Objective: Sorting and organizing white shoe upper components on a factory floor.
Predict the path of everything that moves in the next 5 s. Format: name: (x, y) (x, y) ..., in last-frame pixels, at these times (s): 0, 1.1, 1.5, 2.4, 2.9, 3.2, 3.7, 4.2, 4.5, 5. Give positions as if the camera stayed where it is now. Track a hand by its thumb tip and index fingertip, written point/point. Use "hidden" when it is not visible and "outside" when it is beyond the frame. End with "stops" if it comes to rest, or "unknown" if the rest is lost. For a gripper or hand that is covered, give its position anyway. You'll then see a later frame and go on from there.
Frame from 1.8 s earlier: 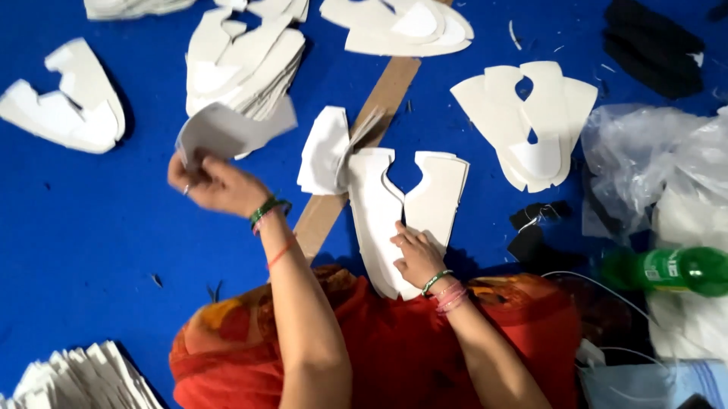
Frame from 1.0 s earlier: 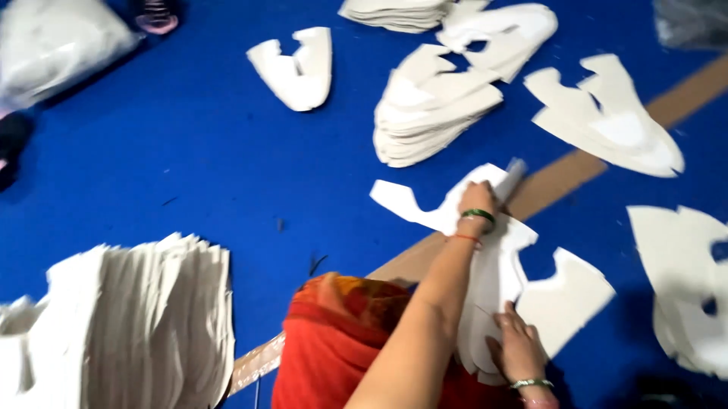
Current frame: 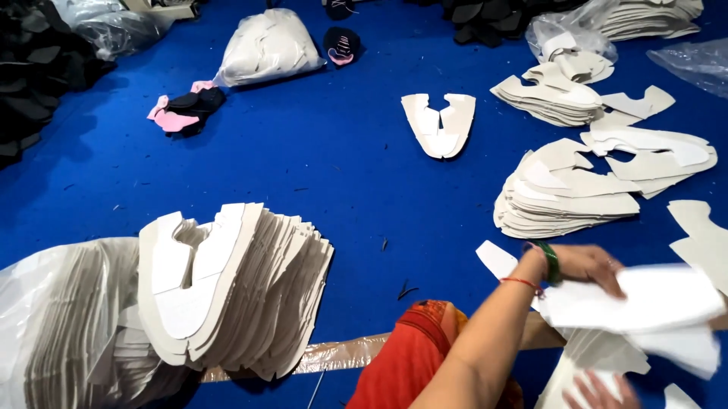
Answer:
white notched side lining piece: (631, 301) outside outside outside outside outside outside (608, 408) (599, 407) outside
left hand: (625, 295)/(627, 294) (675, 382)/(684, 381) (559, 384)/(566, 383) outside outside outside outside outside outside outside
right hand: (623, 381)/(602, 359) (713, 397)/(694, 396) outside outside outside outside outside outside outside outside

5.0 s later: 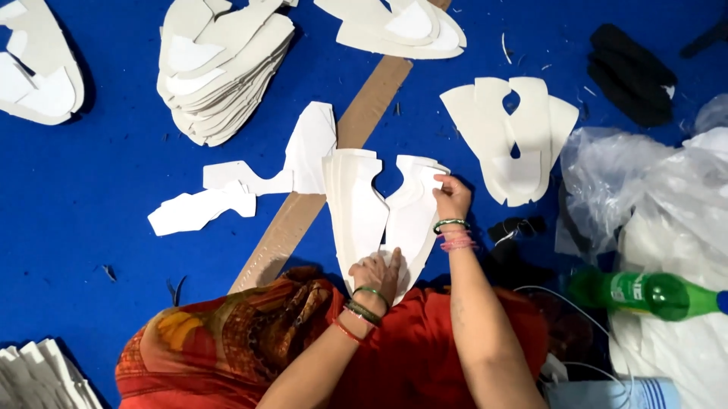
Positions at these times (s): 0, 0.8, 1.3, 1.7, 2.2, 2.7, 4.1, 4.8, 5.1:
cream shoe upper with white toe patch: (514, 142) (514, 142) (514, 142) (519, 124) (469, 170) (400, 245) stops
white notched side lining piece: (212, 203) (212, 203) (212, 203) (212, 203) (212, 203) (212, 203) (443, 255) (364, 213) (367, 224)
left hand: (390, 284)/(396, 247) (387, 279)/(394, 244) (386, 279)/(397, 240) (390, 277)/(399, 234) (402, 214)/(401, 204) (379, 251)/(348, 229) (437, 244)/(428, 219) (367, 230)/(357, 230) (369, 246)/(360, 241)
right hand: (433, 189)/(436, 177) (398, 190)/(427, 167) (478, 161)/(490, 156) (514, 167)/(557, 153) (465, 229)/(476, 209) (429, 259)/(448, 245) (441, 246)/(438, 241) (389, 293)/(386, 280) (388, 292)/(389, 279)

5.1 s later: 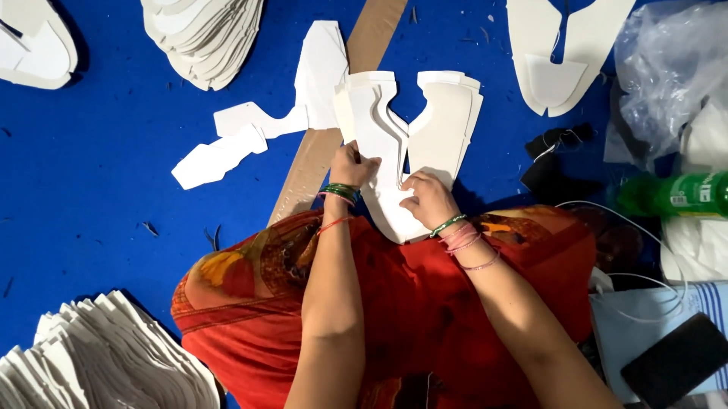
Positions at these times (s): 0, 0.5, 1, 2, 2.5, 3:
left hand: (379, 159)/(370, 156) (379, 157)/(368, 155) (378, 146)/(365, 140) (370, 125)/(356, 117) (361, 100)/(355, 102) (368, 109)/(358, 94)

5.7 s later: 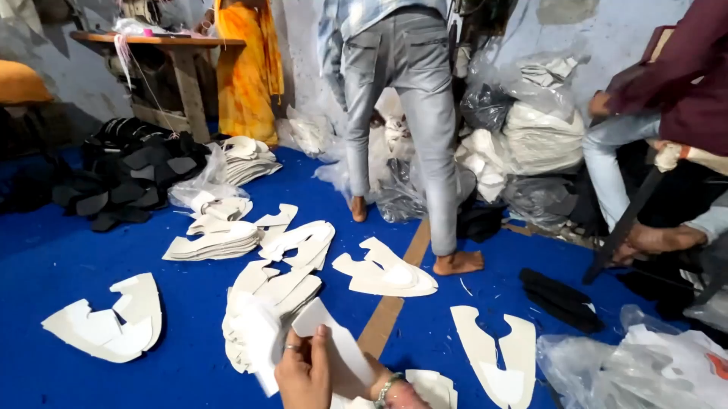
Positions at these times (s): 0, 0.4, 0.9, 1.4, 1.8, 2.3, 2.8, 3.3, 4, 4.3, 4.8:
white notched side lining piece: (259, 329) (238, 317) stops
white notched side lining piece: (264, 361) (231, 347) (231, 347) (231, 347) (231, 347) (231, 347) (231, 347) (231, 347) (231, 347) (220, 340) (215, 313)
white notched side lining piece: (336, 347) (426, 382) (430, 396) (306, 337) (241, 375) stops
white notched side lining piece: hidden hidden (306, 348) (306, 348) (306, 348) (306, 348) (331, 306) (357, 361) (339, 405) outside outside
left hand: (324, 332)/(319, 324) outside (412, 401)/(406, 382) (288, 346)/(276, 346) (289, 371)/(282, 366) (304, 357)/(295, 351) (316, 317)/(314, 311) (340, 347)/(346, 345) (238, 367)/(240, 359) (211, 379)/(194, 374) (190, 340)/(189, 343)

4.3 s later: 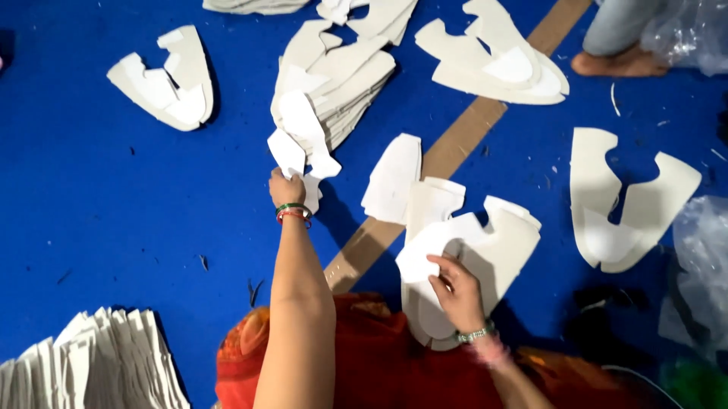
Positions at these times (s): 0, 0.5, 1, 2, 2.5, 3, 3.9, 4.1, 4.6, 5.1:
white notched side lining piece: (288, 156) (270, 129) (486, 279) (512, 265) (501, 260) (504, 264) (501, 256) (500, 255) (496, 253) (490, 254)
white notched side lining piece: (430, 252) (376, 263) stops
left hand: (295, 177)/(279, 169) (267, 139)/(267, 142) (480, 243)/(498, 232) (464, 310)/(465, 300) (462, 317)/(460, 313) (451, 315)/(456, 311) (463, 316)/(470, 292) (464, 319)/(468, 292) (458, 319)/(467, 289) (454, 322)/(465, 291)
right hand: (427, 280)/(427, 258) (398, 308)/(390, 296) (489, 292)/(485, 264) (509, 262)/(517, 252) (499, 266)/(509, 258) (499, 269)/(510, 260) (498, 262)/(512, 254) (513, 239)/(537, 223) (517, 237)/(524, 223) (518, 237)/(521, 223)

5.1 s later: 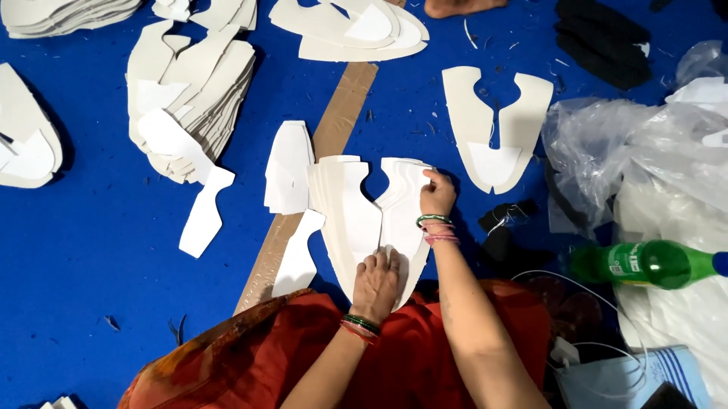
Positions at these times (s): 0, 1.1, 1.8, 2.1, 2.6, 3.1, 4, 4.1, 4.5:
cream shoe upper with white toe patch: (496, 133) (496, 133) (496, 133) (496, 133) (494, 130) (496, 129) (374, 248) (374, 246) (375, 237)
white notched side lining piece: (297, 257) (297, 257) (297, 257) (297, 257) (297, 257) (297, 257) (297, 257) (297, 257) (300, 236)
left hand: (389, 282)/(390, 250) (394, 271)/(393, 247) (353, 252)/(350, 231) (394, 259)/(386, 226) (402, 264)/(394, 231) (406, 260)/(397, 227) (352, 245)/(333, 229) (357, 247)/(335, 229) (299, 246)/(290, 230)
right hand: (427, 185)/(425, 172) (395, 225)/(425, 198) (408, 224)/(431, 209) (405, 232)/(415, 207) (481, 175)/(519, 166) (492, 170)/(520, 167) (419, 249)/(423, 230) (418, 254)/(424, 235) (408, 246)/(421, 230)

